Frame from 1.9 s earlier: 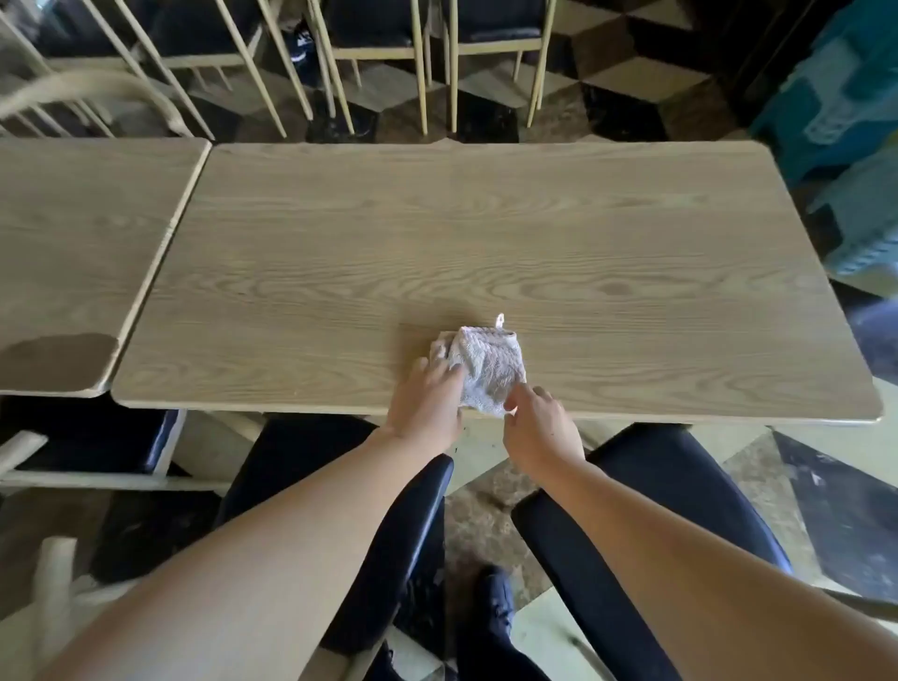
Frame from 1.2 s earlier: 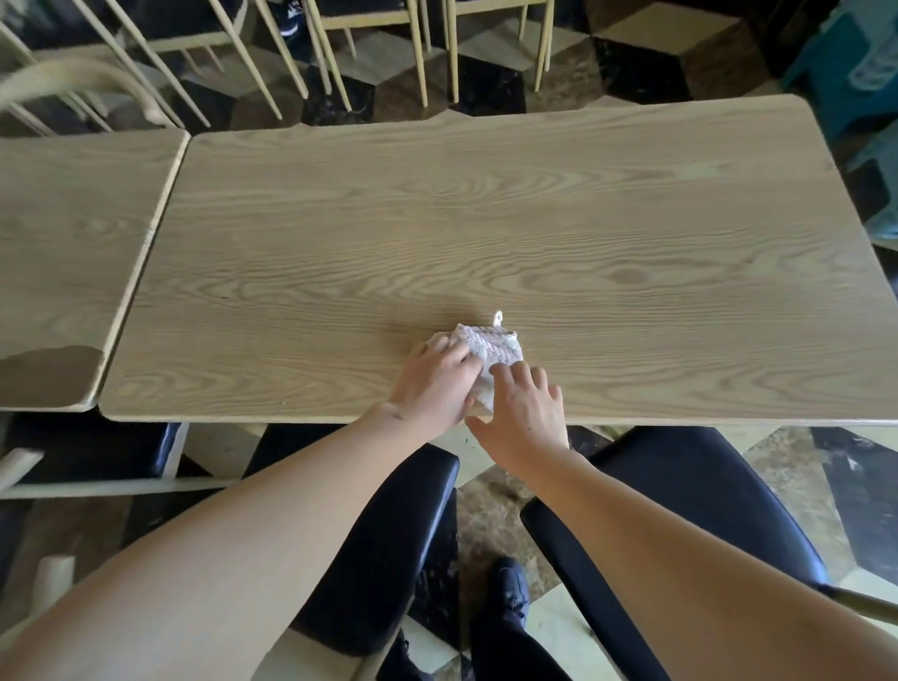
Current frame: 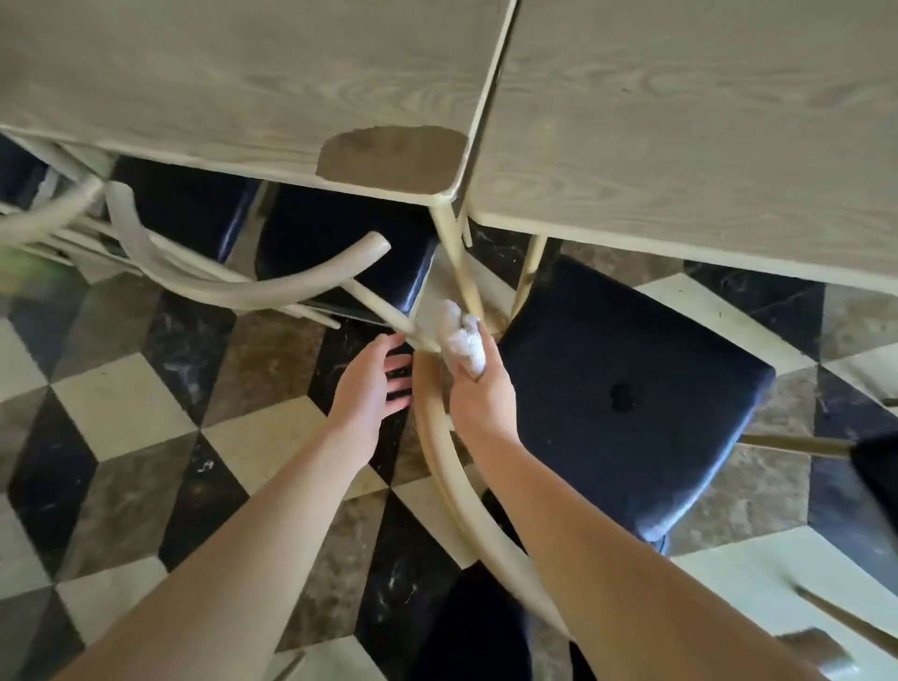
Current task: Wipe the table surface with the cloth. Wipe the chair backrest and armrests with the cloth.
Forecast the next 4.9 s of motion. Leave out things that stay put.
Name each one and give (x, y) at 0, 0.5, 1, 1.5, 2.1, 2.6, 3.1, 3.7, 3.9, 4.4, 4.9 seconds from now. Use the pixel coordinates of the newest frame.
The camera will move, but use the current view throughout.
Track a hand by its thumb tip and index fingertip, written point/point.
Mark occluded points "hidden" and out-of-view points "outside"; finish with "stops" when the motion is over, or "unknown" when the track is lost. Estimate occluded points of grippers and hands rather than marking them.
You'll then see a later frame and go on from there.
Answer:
white cleaning cloth: (462, 338) (428, 394) (625, 640) (647, 638) (443, 351) (440, 370) (572, 611) (607, 627) (479, 513) (383, 340) (402, 421)
left hand: (386, 340)/(408, 335) (414, 326)/(427, 325) (483, 410)/(467, 381) (449, 372)/(424, 344) (434, 367)/(458, 357) (445, 375)/(452, 354) (468, 407)/(453, 375) (496, 447)/(468, 404) (476, 447)/(433, 395) (331, 421)/(350, 393) (378, 386)/(408, 391)
right hand: (458, 360)/(481, 313) (419, 441)/(440, 378) outside/(622, 603) (667, 677)/(628, 589) (426, 354)/(436, 345) (417, 393)/(444, 350) (609, 655)/(559, 586) (625, 657)/(592, 581) (476, 529)/(478, 487) (406, 358)/(386, 311) (426, 464)/(413, 451)

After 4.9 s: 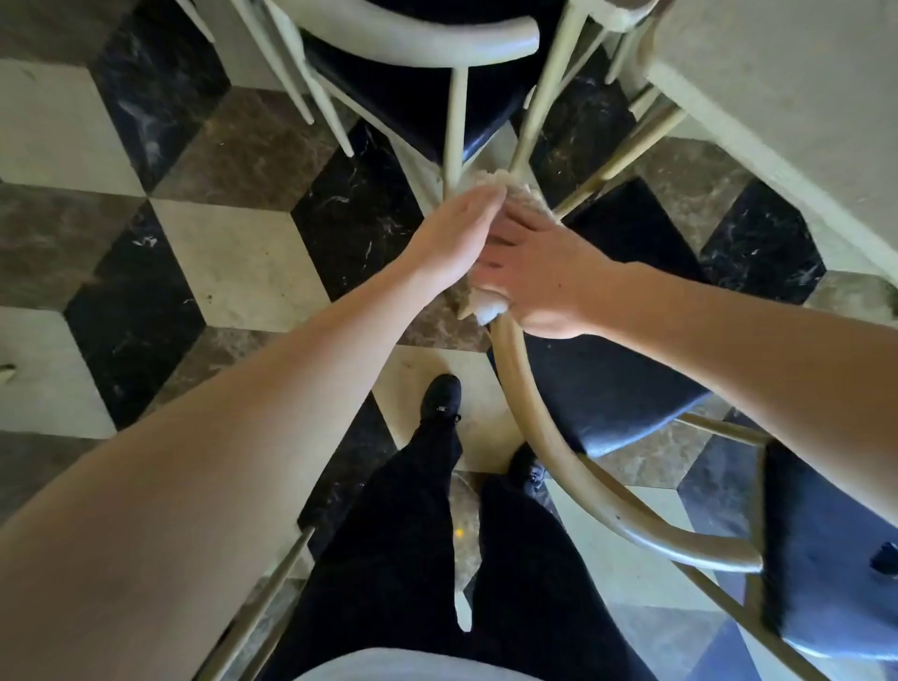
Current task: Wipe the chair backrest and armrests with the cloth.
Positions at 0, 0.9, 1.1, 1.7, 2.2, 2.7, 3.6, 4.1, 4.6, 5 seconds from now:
white cleaning cloth: (491, 246) (492, 349) (500, 218) (655, 563) (597, 536) (586, 535) (631, 392) (504, 296) (487, 301) (507, 297)
left hand: (502, 189)/(517, 214) (521, 198)/(527, 247) (479, 202)/(487, 218) (554, 399)/(536, 353) (548, 486)/(578, 503) (537, 489)/(535, 455) (540, 245)/(544, 206) (567, 218)/(544, 235) (548, 214)/(531, 237) (557, 227)/(551, 204)
right hand: (502, 297)/(482, 283) (531, 370)/(478, 362) (505, 252)/(475, 243) (740, 601)/(703, 595) (653, 540)/(617, 554) (634, 554)/(584, 563) (639, 384)/(631, 370) (493, 342)/(492, 268) (480, 315)/(473, 278) (484, 319)/(491, 275)

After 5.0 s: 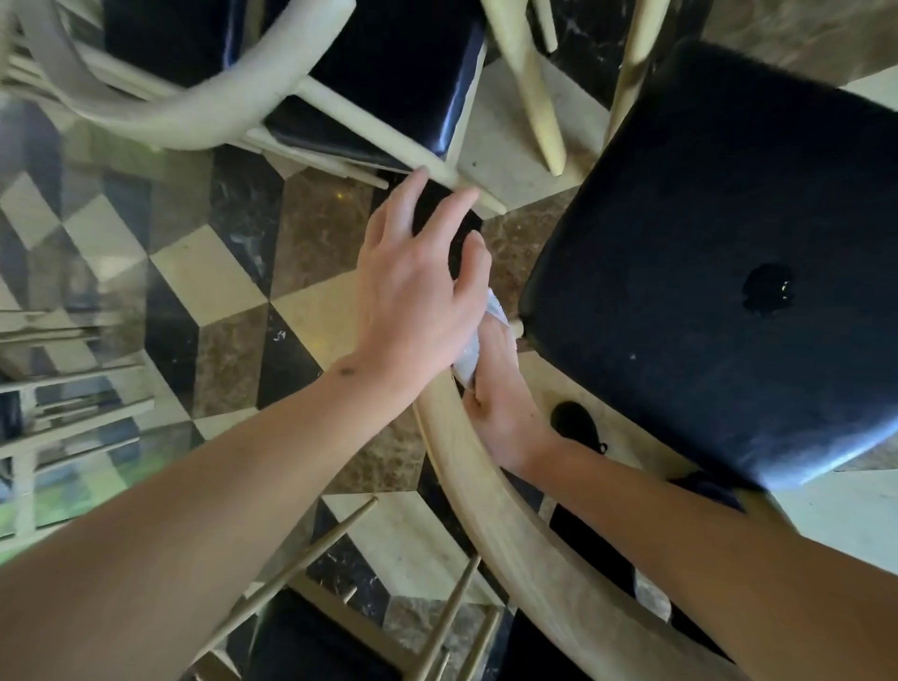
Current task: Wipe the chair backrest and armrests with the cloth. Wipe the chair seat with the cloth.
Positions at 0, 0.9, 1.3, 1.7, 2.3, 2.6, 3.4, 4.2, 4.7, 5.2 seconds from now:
white cleaning cloth: (477, 337) (471, 331) (597, 348) (853, 535) (780, 525) (865, 615) (783, 490) outside (690, 71) outside
left hand: (469, 234)/(467, 195) (467, 214)/(456, 169) (474, 256)/(461, 203) outside outside/(888, 587) outside/(883, 586) outside/(889, 604) (647, 240)/(689, 180) (647, 285)/(659, 215) (641, 288)/(678, 195)
right hand: (453, 379)/(443, 319) (476, 375)/(446, 312) (628, 359)/(603, 339) outside/(835, 527) (777, 559)/(743, 505) (817, 648)/(832, 640) (823, 500)/(785, 462) (841, 201)/outside (651, 137)/(648, 71) outside

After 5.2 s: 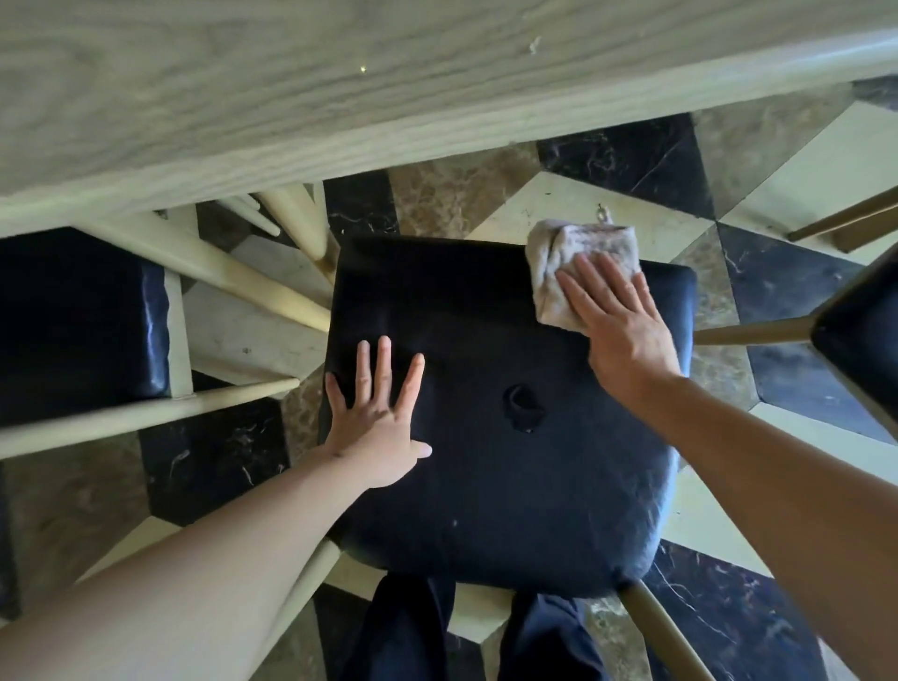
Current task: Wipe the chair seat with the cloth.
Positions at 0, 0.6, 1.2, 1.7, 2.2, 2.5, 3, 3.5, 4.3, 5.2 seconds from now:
white cleaning cloth: (579, 272) (629, 422) (512, 321) (362, 393) (430, 369) (472, 298) (491, 541) (547, 331) (606, 350) (648, 401)
left hand: (429, 442)/(409, 354) (432, 443)/(411, 353) (407, 417)/(391, 350) (303, 371)/(304, 342) (333, 342)/(342, 321) (349, 350)/(352, 331) (387, 386)/(379, 341) (391, 425)/(406, 362) (427, 445)/(436, 377) (535, 460)/(522, 404)
right hand: (610, 336)/(571, 273) (604, 497)/(618, 415) (492, 384)/(497, 311) (344, 469)/(318, 417) (492, 377)/(430, 372) (492, 367)/(454, 304) (553, 533)/(487, 551) (565, 404)/(537, 332) (681, 374)/(601, 356) (721, 407)/(652, 405)

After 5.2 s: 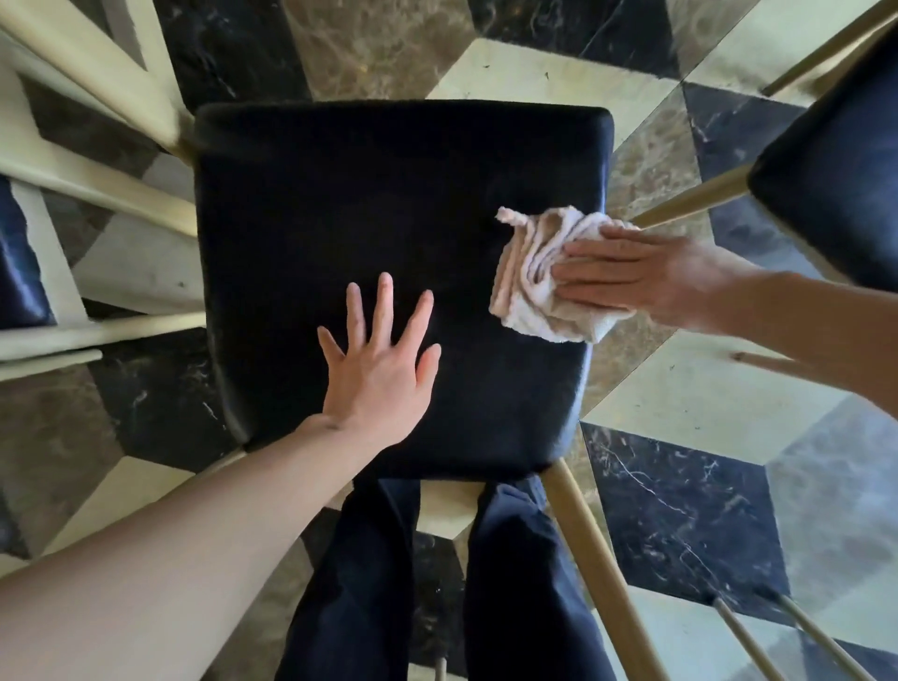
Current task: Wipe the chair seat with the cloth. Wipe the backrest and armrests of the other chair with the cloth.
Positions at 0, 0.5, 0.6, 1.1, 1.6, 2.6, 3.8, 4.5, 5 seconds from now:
white cleaning cloth: (558, 274) (564, 337) (542, 404) (588, 101) (255, 152) (418, 135) (519, 336) (519, 336) outside
left hand: (434, 347)/(421, 291) (446, 343)/(437, 288) (449, 346)/(437, 290) (430, 348)/(435, 294) (224, 339)/(233, 301) (269, 304)/(257, 236) (417, 406)/(426, 313) (483, 436)/(463, 349) outside/(894, 169)
right hand: (637, 270)/(562, 277) (606, 405)/(553, 355) (580, 457)/(534, 416) (611, 170)/(582, 77) (261, 217)/(228, 172) (416, 234)/(395, 147) (549, 393)/(496, 336) (562, 382)/(494, 337) outside

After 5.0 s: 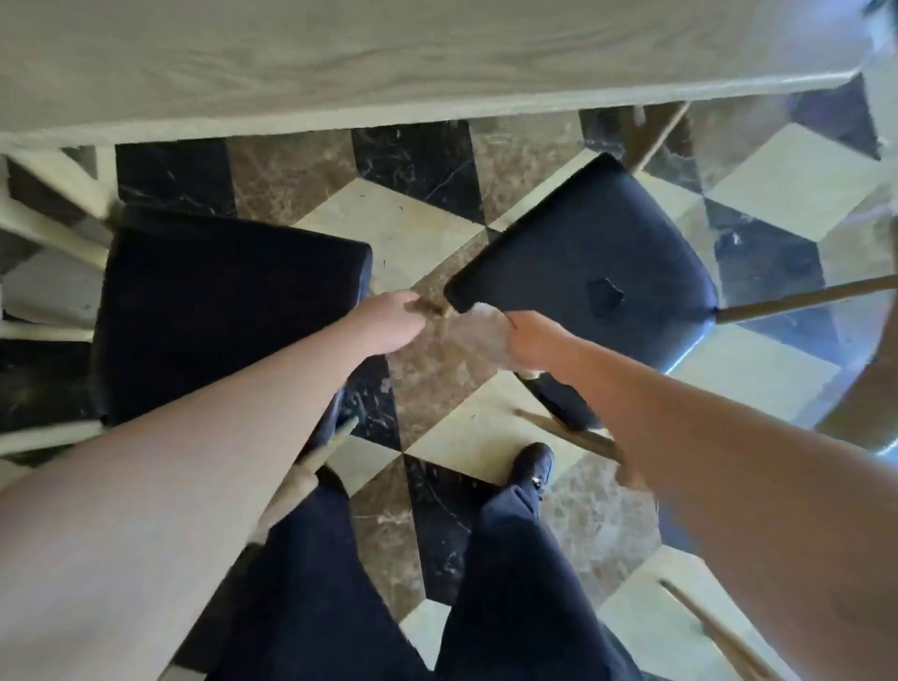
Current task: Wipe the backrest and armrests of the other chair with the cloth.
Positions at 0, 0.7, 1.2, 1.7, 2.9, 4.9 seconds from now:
white cleaning cloth: (480, 334) (678, 468) (677, 476) outside (857, 453) (685, 523)
left hand: (422, 317)/(421, 295) (646, 419)/(628, 418) (652, 449)/(621, 448) (727, 455)/(650, 437) (744, 465)/(649, 447) (662, 485)/(619, 449)
right hand: (509, 334)/(502, 334) (726, 490)/(663, 470) (715, 506)/(668, 445) outside (894, 433)/(838, 454) (714, 510)/(666, 529)

